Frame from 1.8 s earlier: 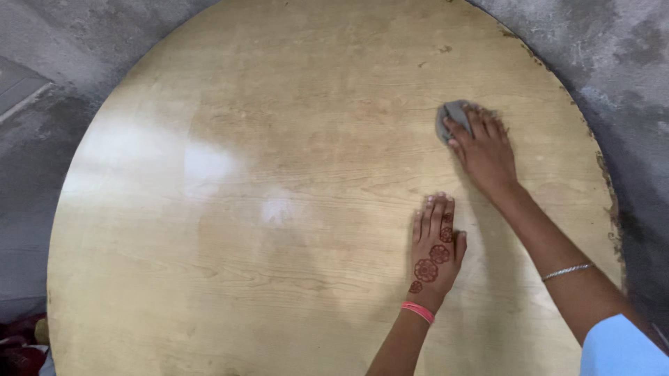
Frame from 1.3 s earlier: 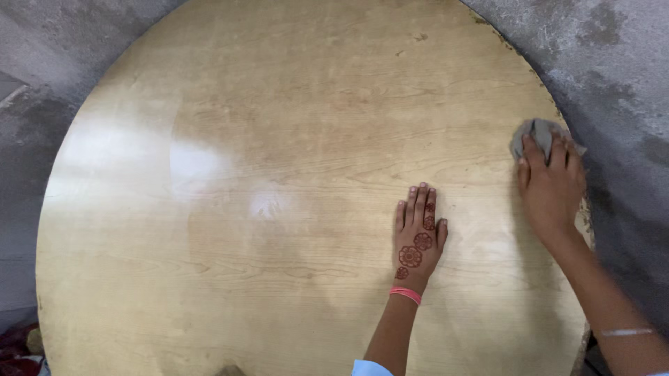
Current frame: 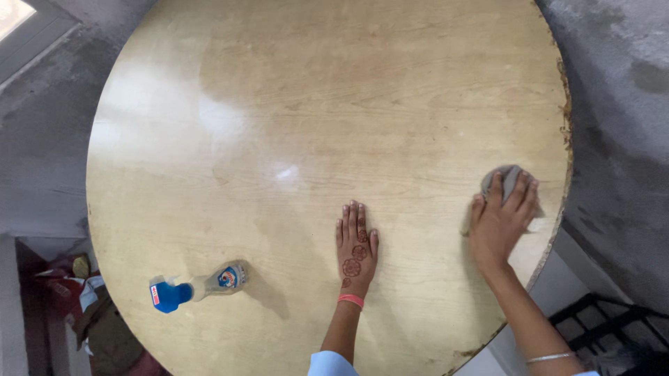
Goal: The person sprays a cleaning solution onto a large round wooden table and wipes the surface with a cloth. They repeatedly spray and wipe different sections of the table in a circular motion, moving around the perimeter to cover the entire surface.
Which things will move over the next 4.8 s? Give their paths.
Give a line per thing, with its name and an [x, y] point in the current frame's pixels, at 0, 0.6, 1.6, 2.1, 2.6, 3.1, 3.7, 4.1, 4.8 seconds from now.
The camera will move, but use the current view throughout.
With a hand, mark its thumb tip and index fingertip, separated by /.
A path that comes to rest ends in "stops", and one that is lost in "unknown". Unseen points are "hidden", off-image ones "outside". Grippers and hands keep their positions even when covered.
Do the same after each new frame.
grey cloth: [508, 188] [460, 180] [402, 195] [302, 193] [391, 194] [518, 190] [439, 256] [339, 255] [425, 294]
left hand: [374, 229]/[360, 204] [389, 242]/[377, 215] [311, 233]/[304, 214] [305, 245]/[284, 228] [387, 259]/[383, 227] [401, 272]/[399, 241] [343, 295]/[342, 266] [324, 313]/[318, 284] [325, 300]/[322, 273]
right hand: [478, 197]/[497, 174] [455, 205]/[452, 176] [377, 206]/[393, 187] [289, 215]/[289, 193] [385, 214]/[383, 190] [504, 211]/[516, 189] [410, 263]/[429, 245] [324, 276]/[329, 251] [399, 296]/[422, 284]

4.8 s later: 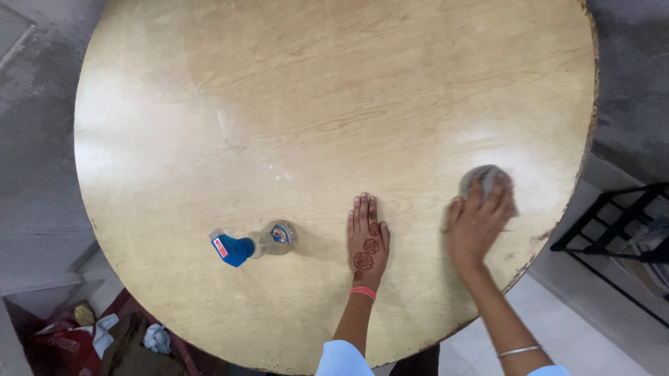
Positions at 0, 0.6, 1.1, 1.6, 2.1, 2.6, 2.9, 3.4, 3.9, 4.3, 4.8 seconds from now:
grey cloth: [485, 185] [507, 151] [409, 198] [319, 236] [260, 250] [125, 310] [98, 348] [82, 331] [53, 280] [35, 236] [37, 151]
clear spray bottle with blue nozzle: [262, 242] [262, 242] [262, 242] [241, 280] [195, 301] [120, 320] [101, 334] [70, 328] [52, 264] [69, 211] [78, 136]
left hand: [381, 221]/[372, 196] [380, 219]/[371, 193] [330, 269]/[319, 261] [276, 270]/[227, 257] [210, 283]/[194, 269] [131, 317]/[97, 286] [103, 332]/[88, 310] [46, 339]/[59, 311] [13, 278]/[27, 256] [30, 214]/[36, 197] [39, 130]/[48, 121]
right hand: [457, 196]/[480, 177] [490, 172]/[498, 145] [401, 220]/[399, 197] [325, 251]/[319, 233] [262, 254]/[256, 237] [118, 304]/[105, 284] [88, 338]/[78, 318] [71, 320]/[72, 300] [42, 268]/[46, 251] [19, 220]/[27, 206] [20, 130]/[27, 120]

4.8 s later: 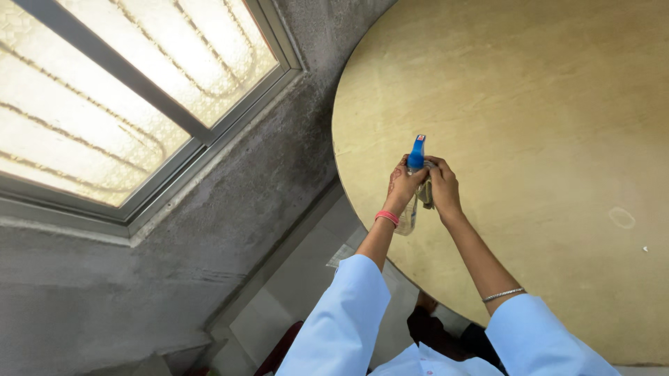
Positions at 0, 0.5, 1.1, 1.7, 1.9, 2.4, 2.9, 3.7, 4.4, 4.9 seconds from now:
grey cloth: [428, 186] [409, 112] [458, 134] [580, 183] [575, 179] [447, 152] [421, 119] [466, 90] [430, 75] [438, 44]
clear spray bottle with blue nozzle: [413, 182] [400, 111] [455, 132] [569, 175] [566, 173] [536, 179] [536, 179] [536, 179] hidden hidden
left hand: [426, 168]/[418, 164] [411, 92]/[404, 87] [464, 115]/[459, 104] [583, 181]/[575, 142] [575, 179]/[563, 148] [447, 144]/[444, 137] [395, 147]/[396, 133] [414, 105]/[418, 90] [409, 60]/[413, 46] [423, 26]/[425, 8]
right hand: [434, 165]/[425, 159] [416, 90]/[411, 85] [461, 129]/[469, 109] [577, 176]/[591, 174] [574, 172]/[592, 172] [447, 159]/[452, 158] [408, 130]/[405, 116] [451, 99]/[462, 87] [413, 88]/[419, 73] [426, 60]/[430, 42]

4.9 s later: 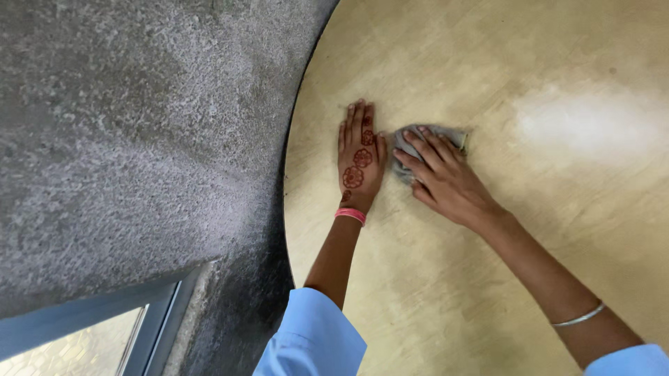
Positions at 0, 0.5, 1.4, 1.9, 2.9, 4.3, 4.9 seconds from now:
grey cloth: [423, 148] [409, 68] outside outside [378, 12] [336, 80] [317, 142]
left hand: [380, 132]/[369, 101] [392, 130]/[375, 96] [434, 45]/[407, 7] [438, 36]/[408, 3] [382, 67]/[369, 45] [355, 164]/[331, 129] [329, 237]/[302, 214]
right hand: [414, 184]/[406, 148] [401, 108]/[390, 73] [431, 11]/outside outside [381, 44]/[367, 26] [335, 110]/[324, 89] [318, 177]/[305, 159]

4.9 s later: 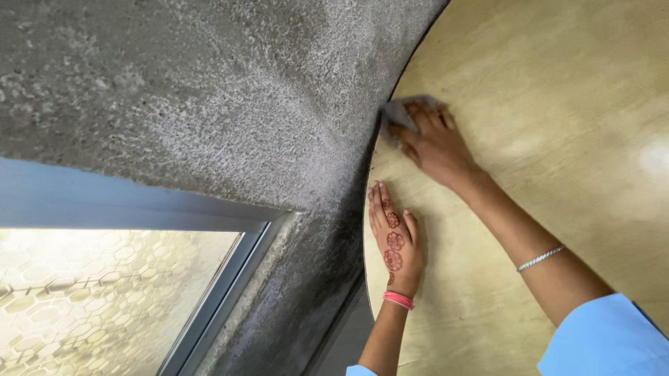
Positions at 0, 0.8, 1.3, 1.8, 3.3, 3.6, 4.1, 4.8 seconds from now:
grey cloth: [406, 116] [595, 21] [579, 34] outside [551, 198] [549, 134] [511, 202] [485, 172]
left hand: [406, 209]/[382, 183] [522, 163]/[498, 121] [546, 153]/[529, 113] [544, 149]/[533, 106] [465, 235]/[453, 204] stops
right hand: [399, 151]/[390, 131] [579, 53]/[586, 28] [548, 73]/[556, 40] outside [545, 231]/[535, 197] [518, 166]/[527, 135] [508, 231]/[495, 201] [481, 200]/[470, 178]

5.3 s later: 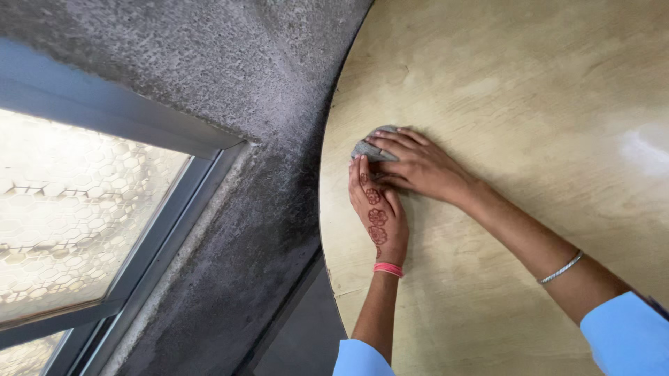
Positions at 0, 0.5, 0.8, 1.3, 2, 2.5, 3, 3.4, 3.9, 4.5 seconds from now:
grey cloth: [376, 145] [327, 175] [325, 195] [618, 134] [578, 211] [585, 285] [643, 313] outside outside [630, 305]
left hand: [384, 188]/[365, 155] [338, 212]/[324, 191] [349, 232]/[328, 210] [411, 233]/[398, 200] [439, 278]/[448, 245] [531, 325]/[532, 287] [548, 333]/[547, 295] outside/[607, 337] outside [542, 351]/[519, 314]
right hand: [381, 180]/[371, 161] [341, 193]/[320, 187] [335, 210]/[314, 193] [583, 163]/[597, 139] [551, 238]/[556, 207] [540, 298]/[560, 272] [601, 335]/[611, 300] [640, 364]/[648, 321] [660, 356]/[663, 315] [604, 337]/[599, 295]

